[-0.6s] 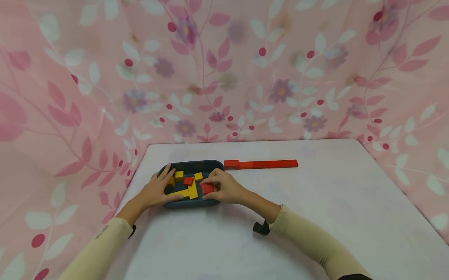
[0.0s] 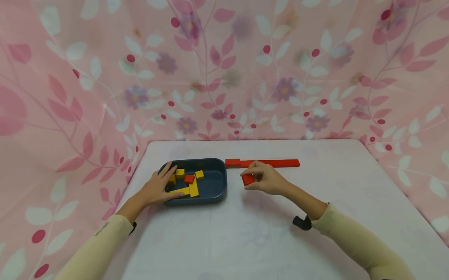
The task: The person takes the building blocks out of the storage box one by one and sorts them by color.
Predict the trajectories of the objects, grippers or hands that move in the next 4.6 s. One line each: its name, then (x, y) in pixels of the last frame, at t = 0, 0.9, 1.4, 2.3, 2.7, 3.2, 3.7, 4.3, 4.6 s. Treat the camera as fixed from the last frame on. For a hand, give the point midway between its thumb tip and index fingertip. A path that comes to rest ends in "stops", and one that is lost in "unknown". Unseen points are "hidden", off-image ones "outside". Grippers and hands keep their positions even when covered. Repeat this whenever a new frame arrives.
flat red block: (248, 179) (295, 163) (310, 159) (304, 161) stops
right hand: (242, 183) (291, 166) (305, 160) (302, 164) (301, 163) (301, 163) (304, 161) (270, 150) (236, 163)

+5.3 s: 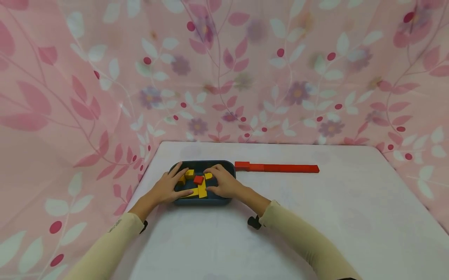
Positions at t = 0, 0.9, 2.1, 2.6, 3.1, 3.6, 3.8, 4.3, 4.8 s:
red cube block: (199, 180) (198, 181) (200, 178) (198, 174) (210, 168) (240, 166) (253, 168) (287, 170) (307, 168)
right hand: (203, 181) (192, 184) (192, 177) (192, 172) (204, 169) (234, 169) (246, 170) (282, 172) (304, 172)

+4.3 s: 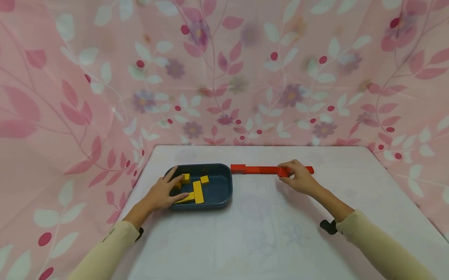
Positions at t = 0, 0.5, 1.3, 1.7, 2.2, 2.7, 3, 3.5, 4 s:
red cube block: (283, 172) (302, 169) (325, 168) (321, 171) (319, 170) stops
right hand: (278, 174) (299, 173) (322, 170) (320, 172) (318, 171) (318, 170) (317, 171) (317, 170) (320, 158)

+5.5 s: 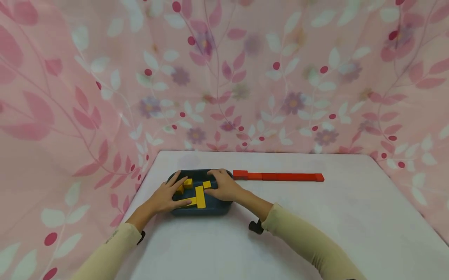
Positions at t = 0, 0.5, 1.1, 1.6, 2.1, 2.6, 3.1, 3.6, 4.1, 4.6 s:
long yellow block: (201, 197) (199, 194) (199, 193) (199, 192) (199, 190) (195, 185) (193, 186) (201, 184) (225, 185) (252, 183)
right hand: (204, 185) (193, 197) (198, 195) (199, 197) (199, 195) (194, 189) (190, 189) (198, 188) (223, 187) (249, 186)

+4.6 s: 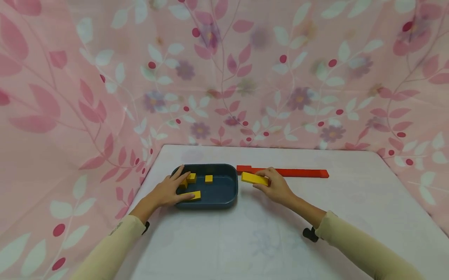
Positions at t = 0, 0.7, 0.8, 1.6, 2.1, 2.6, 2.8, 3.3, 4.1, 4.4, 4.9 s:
long yellow block: (255, 180) (252, 188) stops
right hand: (252, 182) (251, 190) (250, 191) (251, 190) (250, 191) (250, 190) (250, 189) (242, 183) (214, 183) (202, 181) (186, 190)

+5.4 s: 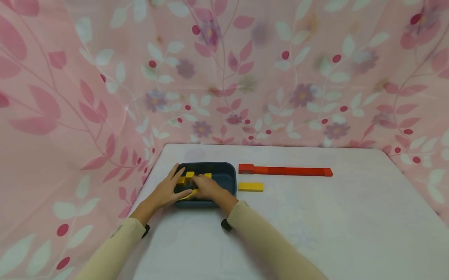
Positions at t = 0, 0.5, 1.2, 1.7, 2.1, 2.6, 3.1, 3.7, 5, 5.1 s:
long yellow block: (189, 194) (189, 195) (190, 192) (190, 180) (193, 177) (202, 176) (219, 175) (270, 186) (279, 188) (279, 188)
right hand: (186, 194) (188, 197) (188, 195) (191, 182) (192, 178) (200, 179) (217, 179) (269, 190) (280, 190) (280, 190)

